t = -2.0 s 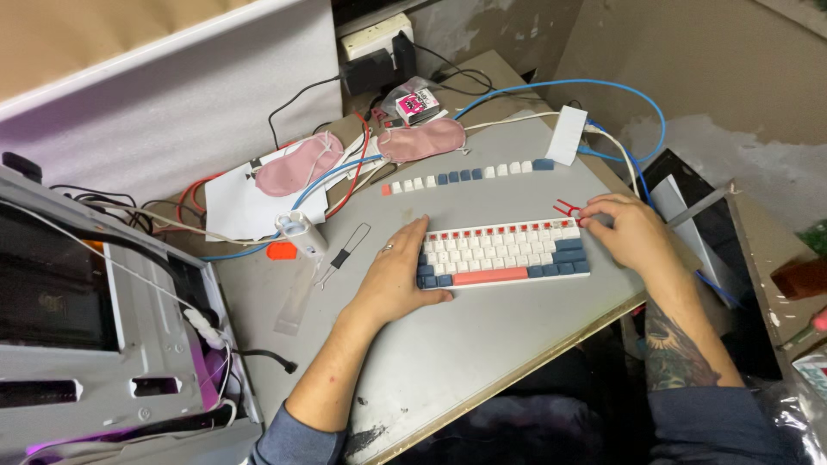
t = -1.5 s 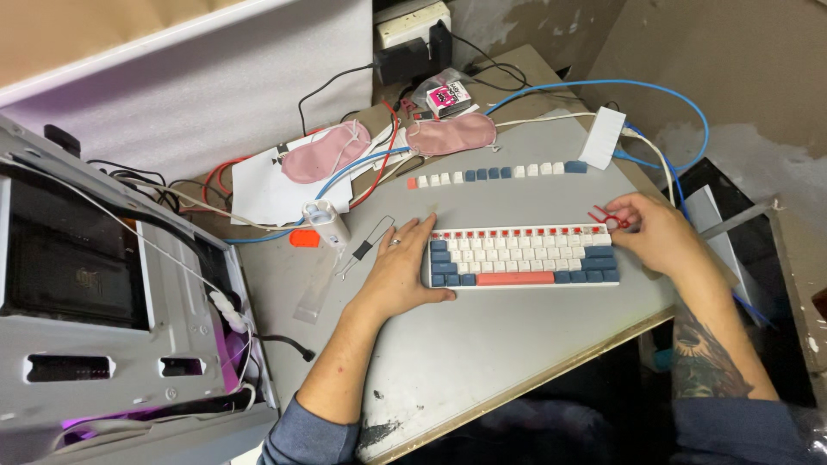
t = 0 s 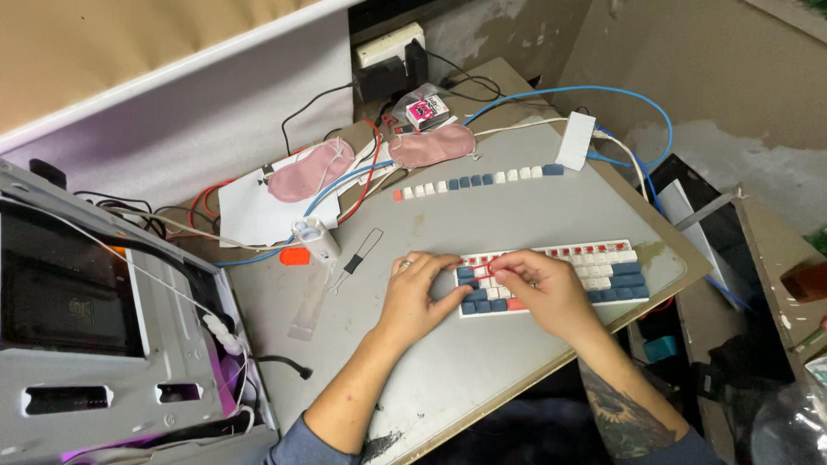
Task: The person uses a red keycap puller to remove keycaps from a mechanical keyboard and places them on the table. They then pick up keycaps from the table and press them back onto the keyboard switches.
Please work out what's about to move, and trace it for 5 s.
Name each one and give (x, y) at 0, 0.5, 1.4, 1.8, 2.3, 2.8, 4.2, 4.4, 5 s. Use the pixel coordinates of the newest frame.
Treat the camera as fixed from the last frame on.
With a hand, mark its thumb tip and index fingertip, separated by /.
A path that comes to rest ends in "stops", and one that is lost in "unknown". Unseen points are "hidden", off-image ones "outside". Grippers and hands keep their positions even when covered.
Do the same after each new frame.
red keycap puller: (485, 271) (480, 268) (484, 269) (475, 272) hidden hidden (471, 265) (470, 265) (472, 257)
left hand: (468, 292)/(458, 260) (461, 274)/(466, 269) (472, 322)/(459, 259) (470, 324)/(460, 261) (470, 325)/(457, 263) (471, 325)/(457, 261) (471, 327)/(454, 251) (471, 327)/(454, 251) (471, 327)/(447, 244)
right hand: (501, 278)/(496, 270) (479, 292)/(486, 280) (480, 276)/(489, 270) (477, 279)/(478, 271) (477, 279)/(468, 266) (477, 276)/(460, 264) (472, 279)/(479, 268) (473, 276)/(479, 268) (471, 272)/(481, 261)

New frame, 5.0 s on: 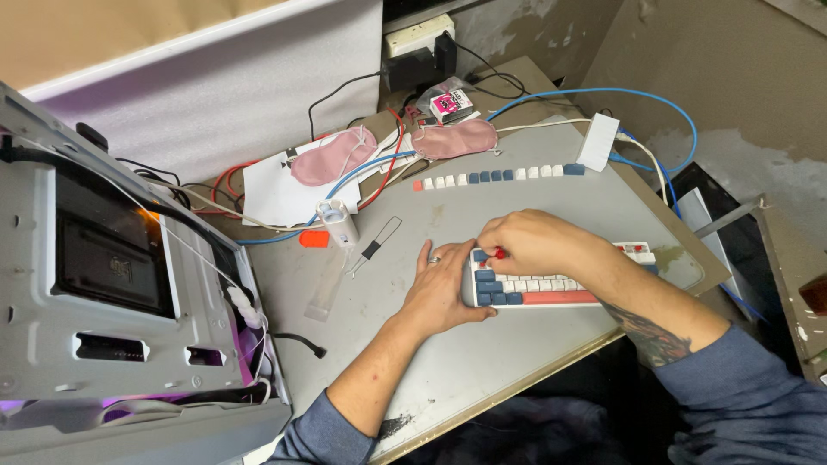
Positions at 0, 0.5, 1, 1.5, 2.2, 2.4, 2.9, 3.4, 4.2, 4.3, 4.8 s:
red keycap puller: (498, 253) (507, 217) (476, 234) (457, 218) (431, 201) (432, 202) (435, 201) (438, 202) (452, 201) (458, 199) (544, 223)
dark blue keycap: (481, 256) (487, 215) (457, 233) (442, 216) (421, 200) stops
left hand: (491, 322)/(472, 239) (467, 260)/(464, 247) (456, 244)/(446, 224) (427, 233)/(417, 217) (413, 207)/(413, 192) (415, 207)/(417, 190) (419, 207)/(416, 194) (415, 209)/(411, 197) (418, 207)/(410, 193) (422, 202)/(415, 187) (487, 283)/(474, 229)
right hand: (495, 267)/(506, 257) (501, 231)/(511, 218) (479, 249)/(483, 238) (458, 230)/(459, 217) (436, 205)/(429, 196) (435, 207)/(433, 199) (442, 209)/(446, 202) (446, 213)/(452, 206) (460, 212)/(462, 205) (466, 211)/(469, 203) (544, 236)/(547, 228)

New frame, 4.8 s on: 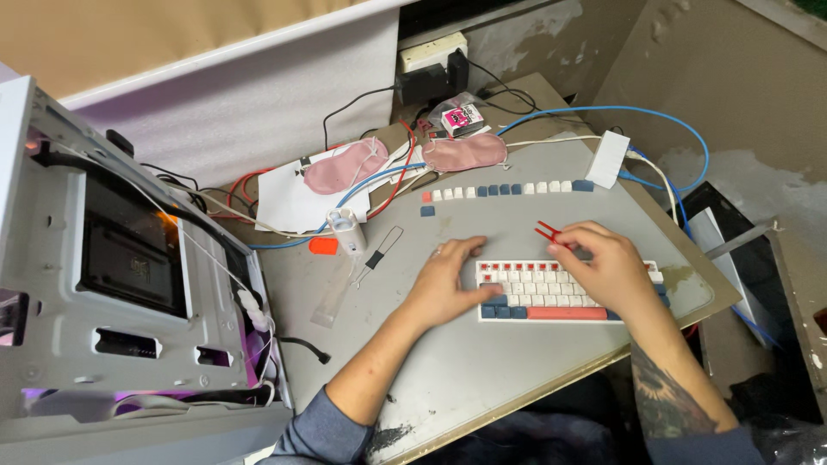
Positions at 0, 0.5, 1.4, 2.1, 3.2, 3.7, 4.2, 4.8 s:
red keycap puller: (552, 235) (548, 274) (525, 280) (518, 279) (508, 273) (514, 272) stops
left hand: (495, 294)/(483, 240) (499, 324)/(493, 258) (503, 327)/(498, 268) (503, 333)/(500, 265) (497, 334)/(496, 266) (502, 330)/(499, 266) (502, 328)/(501, 272) (506, 333)/(507, 273)
right hand: (552, 249)/(555, 240) (547, 287)/(555, 284) (527, 290)/(537, 288) (518, 287)/(522, 278) (512, 281)/(519, 273) (523, 278)/(536, 274) (516, 279)/(528, 277) (521, 278)/(527, 277)

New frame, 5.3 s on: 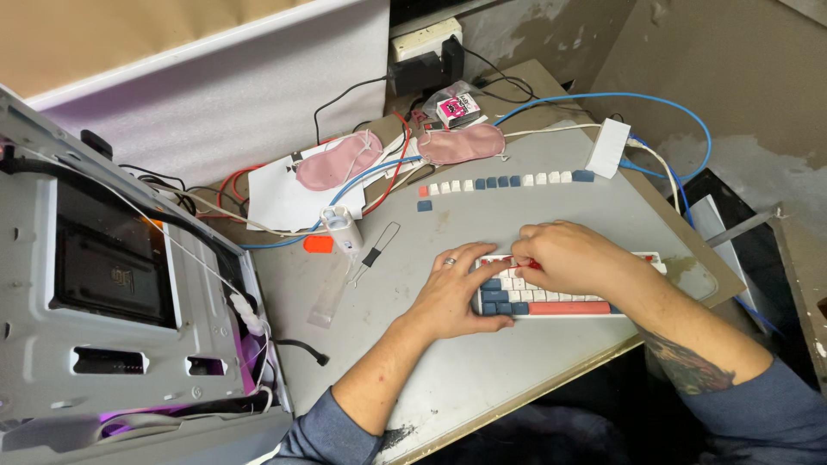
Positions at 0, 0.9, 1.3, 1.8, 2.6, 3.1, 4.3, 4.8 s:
left hand: (507, 330)/(508, 265) (504, 323)/(496, 249) (504, 323)/(496, 250) (502, 324)/(496, 250) (502, 322)/(495, 248) (502, 324)/(494, 250) (503, 296)/(501, 267) (496, 280)/(500, 261)

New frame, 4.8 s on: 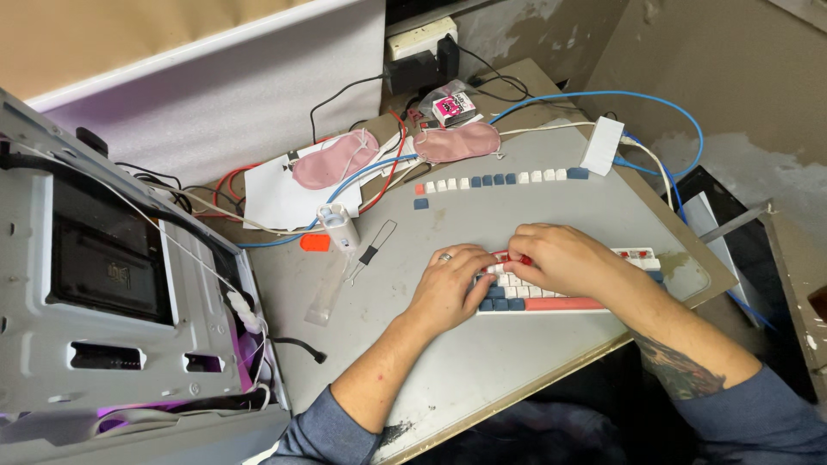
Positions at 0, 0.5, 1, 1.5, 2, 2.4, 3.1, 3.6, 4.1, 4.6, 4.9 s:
left hand: (492, 279)/(496, 259) (499, 302)/(501, 264) (501, 312)/(493, 267) (500, 325)/(496, 263) (501, 325)/(497, 263) (502, 323)/(496, 263) (500, 323)/(497, 263) (503, 327)/(495, 253) (486, 315)/(478, 239) (484, 318)/(479, 250) (484, 318)/(477, 243)
right hand: (509, 269)/(524, 263) (511, 269)/(526, 263) (513, 274)/(526, 268) (513, 278)/(525, 271) (514, 277)/(522, 270) (514, 277)/(526, 271) (514, 276)/(530, 270) (515, 275)/(518, 267) (495, 268)/(501, 258) (498, 269)/(505, 260) (503, 268)/(510, 263)

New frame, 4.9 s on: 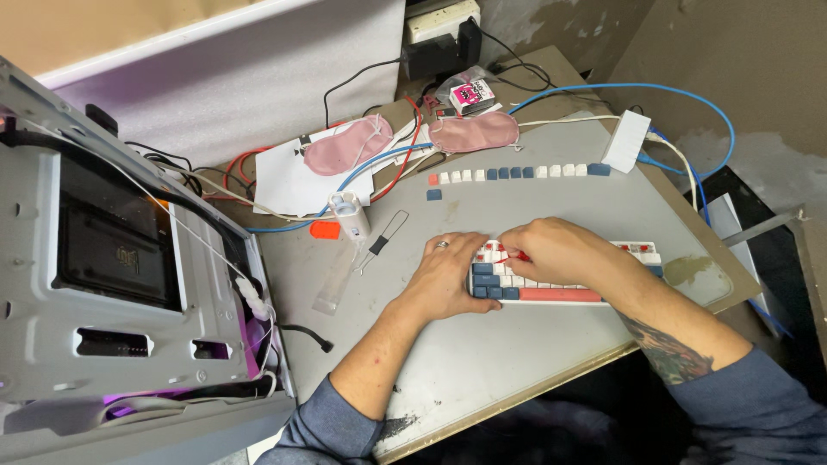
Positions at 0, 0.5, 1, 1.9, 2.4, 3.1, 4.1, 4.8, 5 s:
white mechanical keyboard: (569, 273) (568, 274) (568, 274) (567, 272) (566, 272) (567, 273) (580, 271) (587, 274) (587, 272)
left hand: (493, 313)/(488, 237) (492, 314)/(489, 240) (492, 315)/(489, 240) (490, 312)/(485, 240) (491, 314)/(488, 243) (491, 315)/(490, 242) (499, 308)/(504, 244) (512, 308)/(509, 236) (510, 307)/(514, 233)
right hand: (513, 263)/(521, 258) (517, 263)/(528, 261) (517, 265)/(531, 261) (502, 262)/(502, 253) (507, 263)/(503, 257) (506, 268)/(508, 254) (513, 264)/(509, 253) (524, 261)/(522, 250) (525, 259)/(517, 248)

